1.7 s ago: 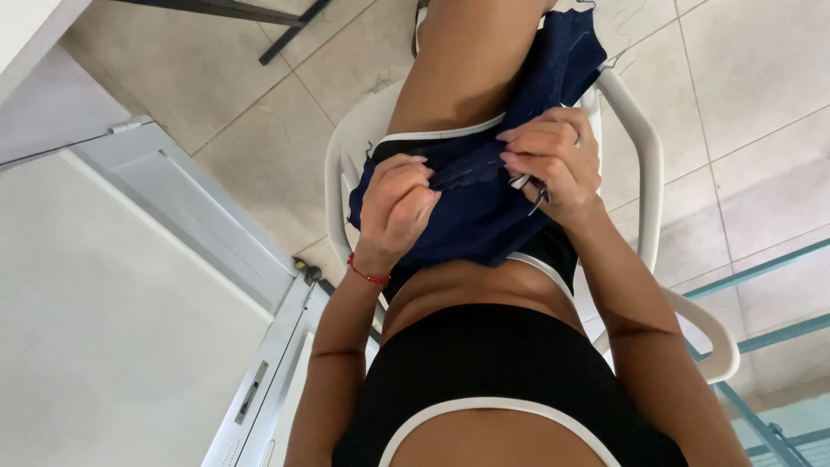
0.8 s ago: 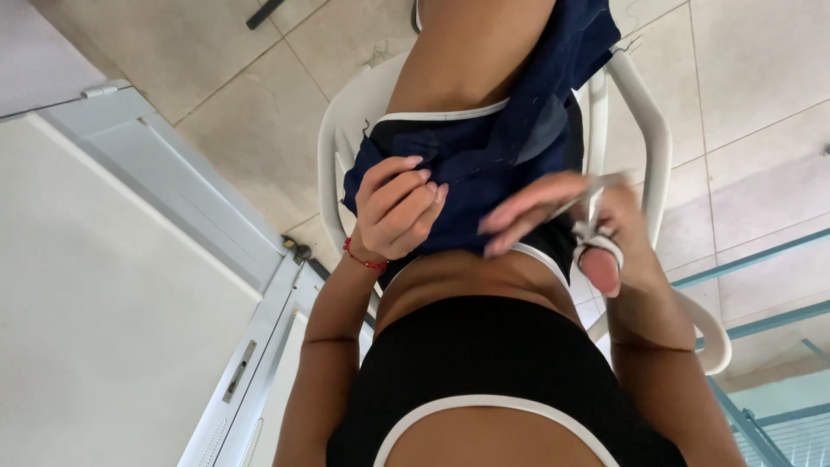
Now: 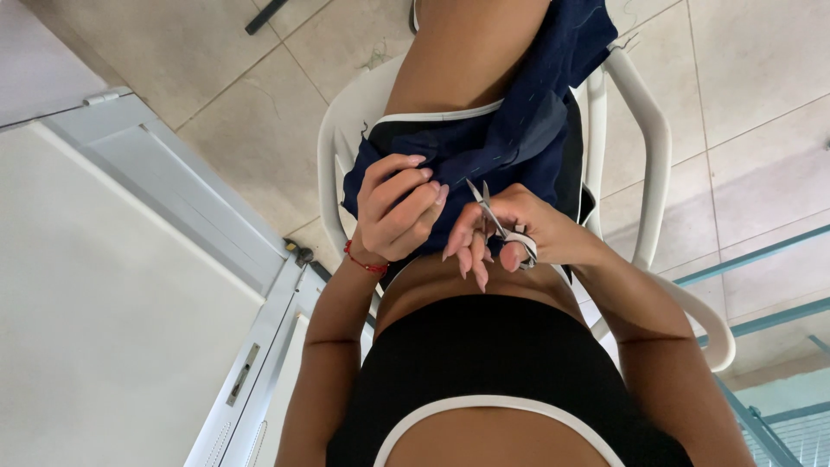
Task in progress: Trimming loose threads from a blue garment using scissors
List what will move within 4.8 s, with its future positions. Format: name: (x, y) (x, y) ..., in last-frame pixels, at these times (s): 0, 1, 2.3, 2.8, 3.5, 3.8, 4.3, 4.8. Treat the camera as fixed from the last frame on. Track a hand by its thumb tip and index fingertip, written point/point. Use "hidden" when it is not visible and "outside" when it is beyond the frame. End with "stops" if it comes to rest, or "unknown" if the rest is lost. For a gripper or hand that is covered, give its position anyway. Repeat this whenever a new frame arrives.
navy blue garment: (486, 161) (476, 195) (508, 178) (483, 166) (500, 131) (452, 178) (461, 147) (483, 144)
small metal scissors: (495, 223) (518, 196) (734, 14) (637, 120) (451, 165) (499, 141) (629, 33) (608, 45)
left hand: (446, 230)/(441, 193) (421, 189)/(448, 186) (436, 156)/(436, 181) (413, 116)/(420, 124) (405, 117)/(422, 134) (401, 118)/(418, 137) (296, 116)/(297, 157) (498, 65)/(516, 33)
right hand: (513, 273)/(452, 254) (471, 169)/(467, 162) outside (572, 171)/(604, 31) (425, 204)/(426, 169) (465, 175)/(466, 137) (584, 13)/outside (584, 19)/(588, 10)

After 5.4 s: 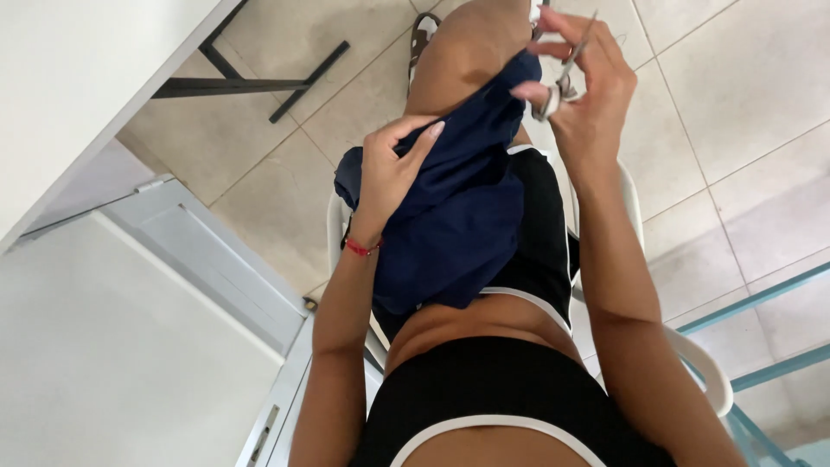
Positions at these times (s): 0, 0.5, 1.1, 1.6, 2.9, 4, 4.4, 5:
navy blue garment: (447, 208) (434, 216) (432, 217) (440, 211) (457, 215) stops
small metal scissors: (568, 71) (464, 160) (471, 159) (489, 147) (514, 153) (523, 147) (503, 155) (555, 118)
left hand: (440, 125)/(449, 122) (429, 122)/(443, 125) (430, 117)/(441, 126) (433, 120)/(443, 134) (446, 130)/(458, 140) (452, 135)/(460, 145) (459, 136)/(466, 143) (449, 144)/(452, 156)
right hand: (521, 95)/(541, 13) (442, 198)/(445, 161) (446, 192)/(450, 157) (463, 169)/(467, 142) (474, 130)/(475, 127) (477, 132)/(482, 127) (469, 131)/(475, 131) (527, 92)/(534, 97)

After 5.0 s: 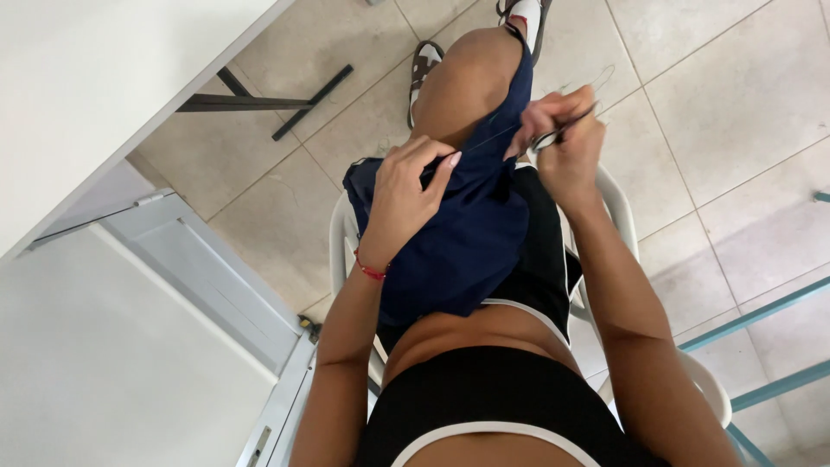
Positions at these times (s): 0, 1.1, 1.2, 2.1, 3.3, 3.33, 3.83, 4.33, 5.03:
navy blue garment: (460, 227) (432, 219) (432, 230) (433, 253) (444, 193) (444, 193) (444, 193) (444, 193) (453, 201)
small metal scissors: (558, 131) (489, 140) (417, 170) (462, 212) (562, 68) (560, 71) (533, 144) (535, 123) (539, 90)
left hand: (457, 153)/(459, 165) (326, 188)/(347, 172) (339, 203)/(351, 181) (405, 228)/(403, 219) (339, 221)/(347, 191) (343, 218)/(351, 189) (392, 188)/(407, 167) (417, 240)/(425, 246) (513, 114)/(509, 80)
right hand: (532, 106)/(538, 112) (450, 138)/(450, 99) (387, 196)/(369, 142) (406, 206)/(429, 198) (550, 85)/(541, 56) (547, 89)/(539, 58) (502, 149)/(520, 133) unknown

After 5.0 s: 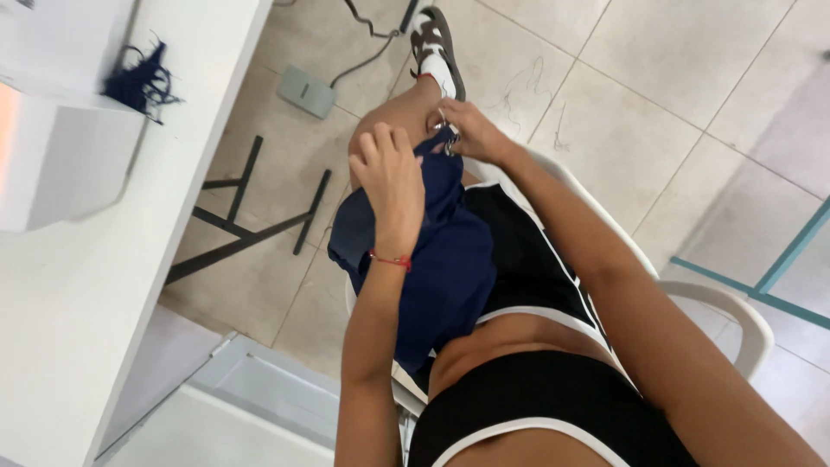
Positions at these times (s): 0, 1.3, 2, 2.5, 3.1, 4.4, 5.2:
navy blue garment: (434, 246) (441, 283) (439, 286) (440, 286) (423, 288) (436, 292) (443, 290)
small metal scissors: (447, 130) (461, 232) (455, 230) (497, 166) (438, 303) (485, 260) (461, 279)
left hand: (422, 163)/(401, 143) (399, 292)/(362, 258) (396, 295)/(406, 289) (385, 295)/(402, 277) (386, 299)/(400, 272) (391, 292)/(409, 299) (393, 283)/(403, 289)
right hand: (426, 153)/(429, 130) (427, 269)/(418, 237) (416, 264)/(420, 239) (457, 183)/(459, 149) (461, 352)/(420, 339) (466, 317)/(449, 286) (421, 280)/(422, 277)

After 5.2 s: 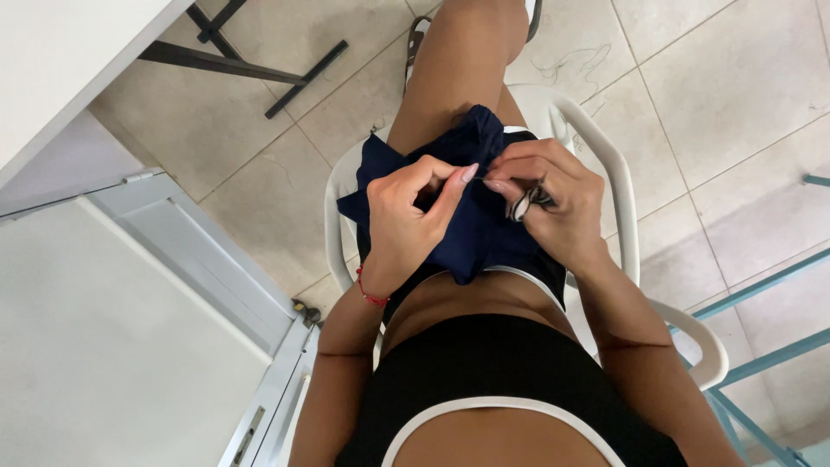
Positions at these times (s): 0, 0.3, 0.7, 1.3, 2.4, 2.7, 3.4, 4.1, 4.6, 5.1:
navy blue garment: (467, 208) (455, 195) (479, 195) (475, 203) (473, 182) (472, 179) (469, 178) (471, 177) (467, 201) (453, 192)
small metal scissors: (532, 197) (561, 167) (748, 135) (743, 54) (485, 239) (475, 240) (471, 236) (475, 242) (494, 146) (554, 79)
left hand: (465, 166)/(467, 179) (482, 183)/(492, 183) (487, 196)/(480, 195) (442, 207)/(434, 211) (418, 198)/(441, 193) (420, 200)/(448, 195) (436, 197)/(450, 203) (437, 205)/(455, 208) (428, 212)/(429, 217) (348, 204)/(353, 217)
right hand: (484, 180)/(489, 176) (510, 177)/(510, 179) (704, 114)/(704, 118) (718, 21)/(719, 36) (483, 296)/(454, 259) (473, 294)/(449, 279) (451, 286)/(444, 258) (452, 284)/(452, 270) (468, 179)/(456, 152) (527, 109)/(524, 93)

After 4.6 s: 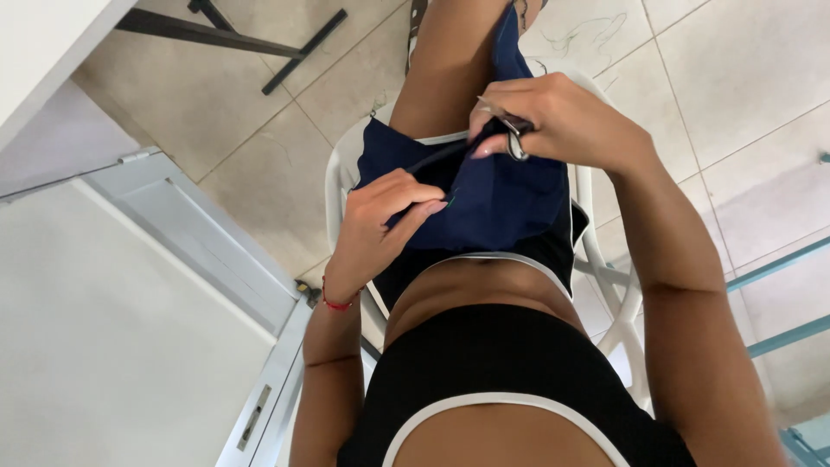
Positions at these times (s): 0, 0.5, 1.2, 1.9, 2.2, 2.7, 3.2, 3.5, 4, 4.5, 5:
navy blue garment: (480, 188) (465, 178) (508, 180) (503, 195) (506, 200) (505, 194) (466, 184) (471, 181) (493, 184) (503, 187) (496, 189)
small metal scissors: (511, 128) (577, 54) (690, 86) (633, 149) (686, 92) outside (733, 48) (675, 46) (641, 97) (620, 135) (695, 76)
left hand: (439, 200)/(440, 205) (352, 189)/(358, 202) (534, 116)/(539, 125) (527, 105)/(545, 106) (548, 139)/(550, 139) (513, 158)/(511, 148) (402, 187)/(390, 198) (392, 205)/(349, 213) (560, 127)/(531, 86) (563, 95)/(510, 122) (545, 142)/(544, 143)
right hand: (482, 165)/(470, 135) (546, 87)/(544, 69) (610, 78)/(618, 43) (587, 114)/(584, 120) (628, 81)/(628, 91) outside outside (656, 32)/(650, 34) (584, 94)/(614, 75) (578, 105)/(594, 103) (629, 50)/(681, 14)

